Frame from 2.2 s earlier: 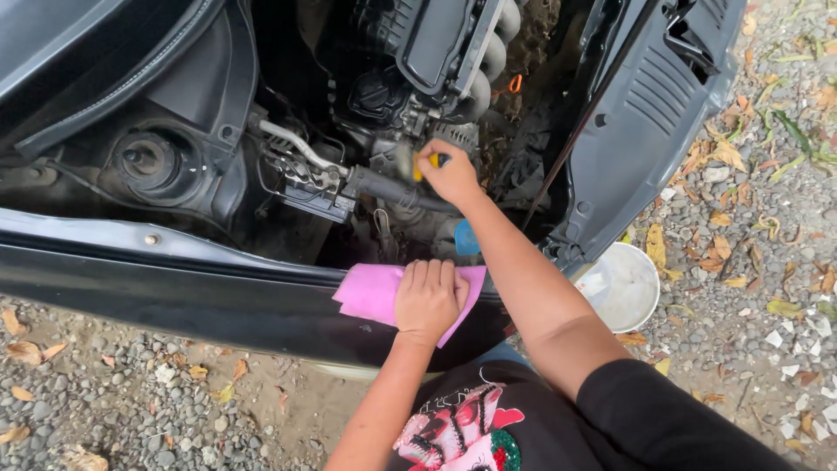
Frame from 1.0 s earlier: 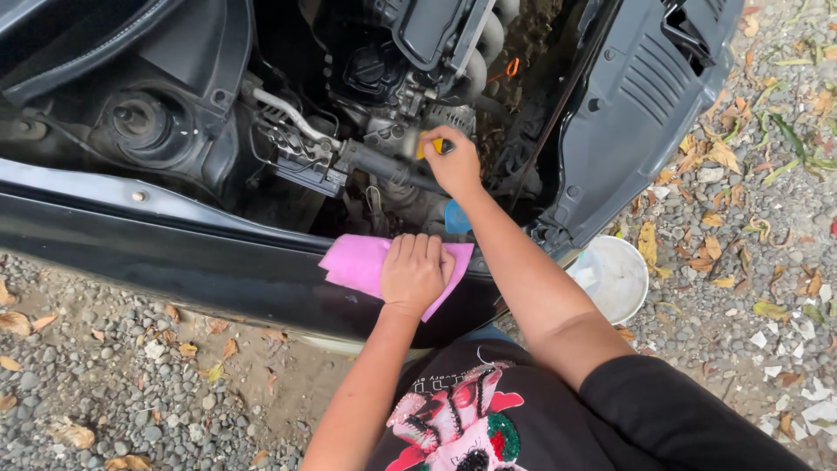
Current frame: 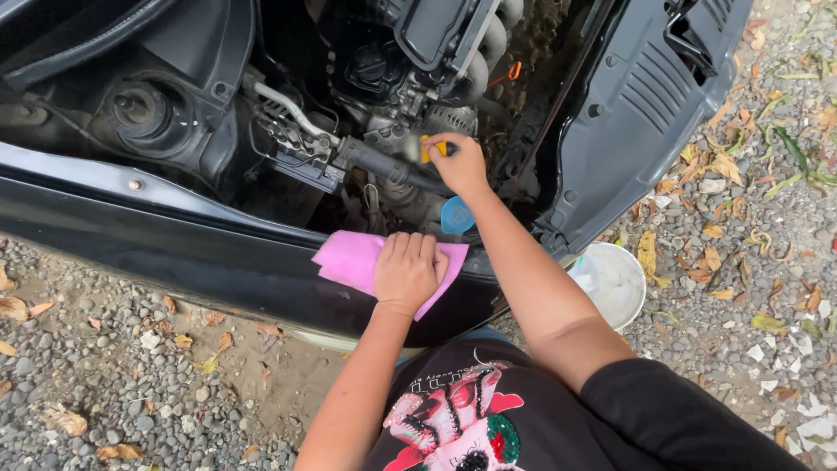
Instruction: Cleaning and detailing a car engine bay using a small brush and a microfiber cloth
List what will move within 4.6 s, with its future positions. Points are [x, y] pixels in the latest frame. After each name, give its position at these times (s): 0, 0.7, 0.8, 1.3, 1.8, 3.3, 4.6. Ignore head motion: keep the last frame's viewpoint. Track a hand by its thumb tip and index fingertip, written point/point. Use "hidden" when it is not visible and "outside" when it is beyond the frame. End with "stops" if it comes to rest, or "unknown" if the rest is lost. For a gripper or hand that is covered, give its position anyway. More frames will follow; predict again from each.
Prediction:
yellow paintbrush with black handle tip: [429, 148] [424, 142] [427, 151] [443, 132] [427, 106] [458, 88] [445, 146]
right hand: [428, 147]/[424, 139] [425, 142]/[420, 136] [422, 155]/[421, 150] [439, 137]/[434, 133] [419, 118]/[418, 116] [447, 99]/[439, 93] [457, 138]/[446, 139]

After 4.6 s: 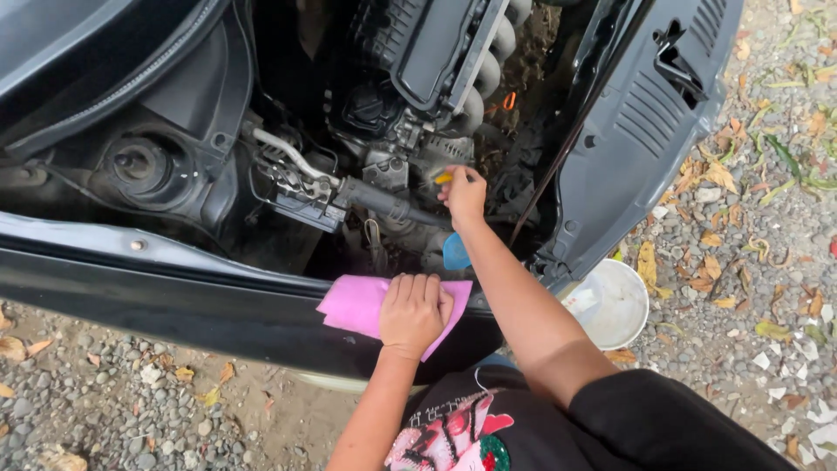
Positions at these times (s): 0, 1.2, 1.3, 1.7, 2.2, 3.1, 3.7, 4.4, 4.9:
yellow paintbrush with black handle tip: [445, 178] [429, 144] [434, 144] [421, 154] [419, 151] [435, 179] [436, 244] [436, 235] [364, 232]
pink microfiber cloth: [390, 310] [391, 310] [392, 311] [390, 310] [389, 310] [392, 308] [384, 306] [343, 303] [315, 295]
left hand: [437, 288]/[433, 281] [439, 288]/[434, 283] [440, 289]/[436, 283] [437, 289]/[433, 282] [437, 288]/[433, 280] [439, 288]/[433, 281] [439, 287]/[433, 276] [399, 295]/[384, 279] [359, 311]/[363, 296]
right hand: [456, 170]/[446, 171] [444, 145]/[438, 136] [450, 144]/[444, 138] [425, 166]/[414, 159] [420, 165]/[413, 159] [434, 205]/[423, 198] [442, 266]/[433, 265] [444, 253]/[432, 238] [368, 227]/[366, 225]

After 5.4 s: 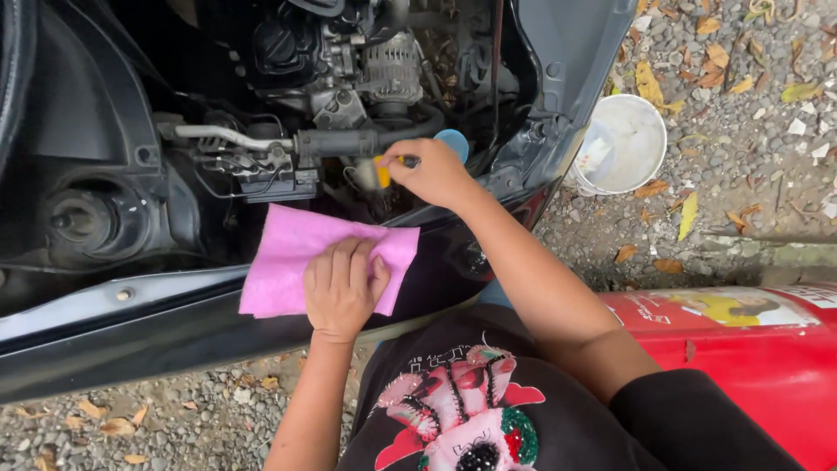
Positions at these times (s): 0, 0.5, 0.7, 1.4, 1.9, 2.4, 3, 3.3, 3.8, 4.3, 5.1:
yellow paintbrush with black handle tip: [383, 169] [387, 194] [388, 171] [359, 110] [399, 92] [412, 76] [417, 40] [375, 50] [374, 125] [397, 68] [402, 128]
pink microfiber cloth: [324, 264] [324, 263] [326, 264] [328, 264] [328, 263] [328, 262] [359, 248] [359, 252] stops
left hand: [377, 256]/[368, 241] [377, 255]/[368, 243] [378, 256]/[370, 242] [379, 256]/[370, 243] [378, 256]/[371, 242] [378, 245]/[370, 242] [410, 234]/[399, 211] [410, 232]/[396, 209] [417, 237]/[397, 208] stops
right hand: [389, 164]/[379, 165] [378, 183]/[381, 192] [379, 168]/[383, 173] [366, 115]/[361, 110] [393, 79]/[392, 84] [419, 62]/[414, 69] [410, 51]/[410, 48] [387, 51]/[377, 63] [384, 75]/[382, 113] [405, 51]/[404, 65] [390, 111]/[394, 120]

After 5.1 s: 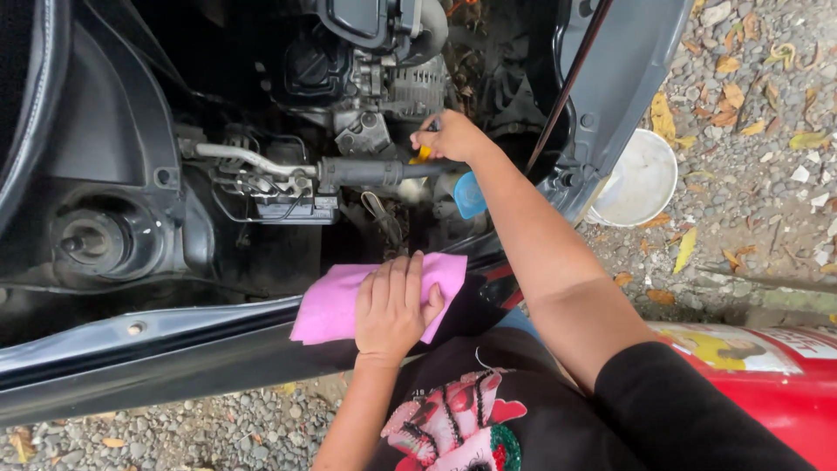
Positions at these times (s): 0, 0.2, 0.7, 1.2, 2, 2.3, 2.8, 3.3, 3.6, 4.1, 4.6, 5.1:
yellow paintbrush with black handle tip: [422, 154] [425, 108] [418, 216] [391, 195] hidden hidden [401, 211] [399, 204] [397, 198] [400, 135] [349, 130] [338, 114]
right hand: [413, 136]/[415, 144] [427, 120]/[427, 113] [428, 221]/[428, 216] [396, 211]/[398, 206] [403, 203]/[408, 209] [404, 200]/[409, 206] [391, 215]/[394, 215] [387, 208]/[389, 211] [416, 191]/[404, 196] [404, 130]/[403, 131] [364, 138]/[349, 135] [328, 123]/[346, 128]

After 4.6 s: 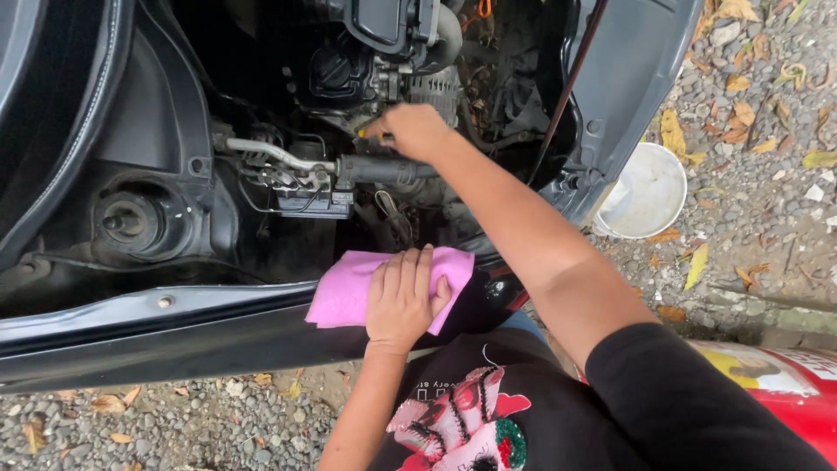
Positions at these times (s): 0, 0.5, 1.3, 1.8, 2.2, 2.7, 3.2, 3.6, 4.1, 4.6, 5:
yellow paintbrush with black handle tip: [366, 132] [357, 116] [369, 114] [357, 133] [418, 113] [436, 92] [433, 160] [244, 209] [146, 201] [124, 198] [182, 173]
pink microfiber cloth: [388, 289] [390, 289] [390, 287] [387, 288] [386, 288] [387, 289] [341, 292] [263, 312] stops
left hand: [442, 277]/[428, 247] [443, 278]/[428, 248] [444, 275]/[429, 245] [441, 277]/[426, 247] [439, 277]/[425, 246] [441, 277]/[426, 247] [394, 284]/[390, 265] [327, 305]/[314, 277] [317, 301]/[309, 281] stops
right hand: [381, 140]/[366, 137] [348, 125]/[364, 130] [368, 129]/[365, 128] [363, 139]/[355, 131] [433, 107]/[428, 103] [428, 103]/[427, 98] [468, 148]/[449, 156] [261, 213]/[249, 192] [148, 212]/[142, 204] [146, 207]/[108, 200] [161, 172]/[177, 166]

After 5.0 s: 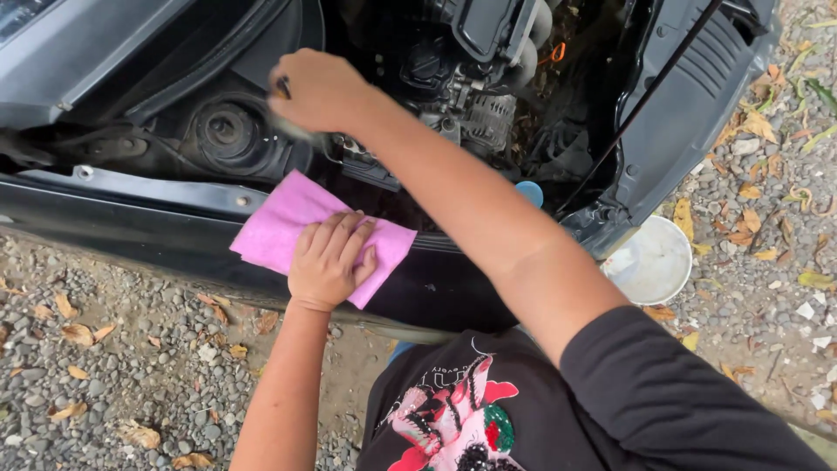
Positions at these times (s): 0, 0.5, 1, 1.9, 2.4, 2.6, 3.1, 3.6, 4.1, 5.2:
yellow paintbrush with black handle tip: [284, 105] [333, 97] [278, 117] [213, 134] [267, 158] [312, 87] [333, 144] [361, 182] [377, 188] [373, 122]
left hand: [371, 242]/[371, 221] [368, 242]/[369, 222] [368, 242]/[368, 222] [367, 242]/[366, 223] [373, 244]/[368, 224] [373, 242]/[369, 223] [371, 243]/[369, 222] [369, 244]/[368, 221] [369, 243]/[368, 220] [369, 241]/[360, 236]
right hand: [271, 96]/[280, 99] [325, 101]/[341, 114] [263, 118]/[269, 122] [209, 122]/[193, 129] [242, 143]/[252, 147] [297, 71]/[317, 93] [340, 151]/[328, 141] [360, 199]/[351, 187] [370, 193]/[375, 193] [360, 114]/[377, 113]

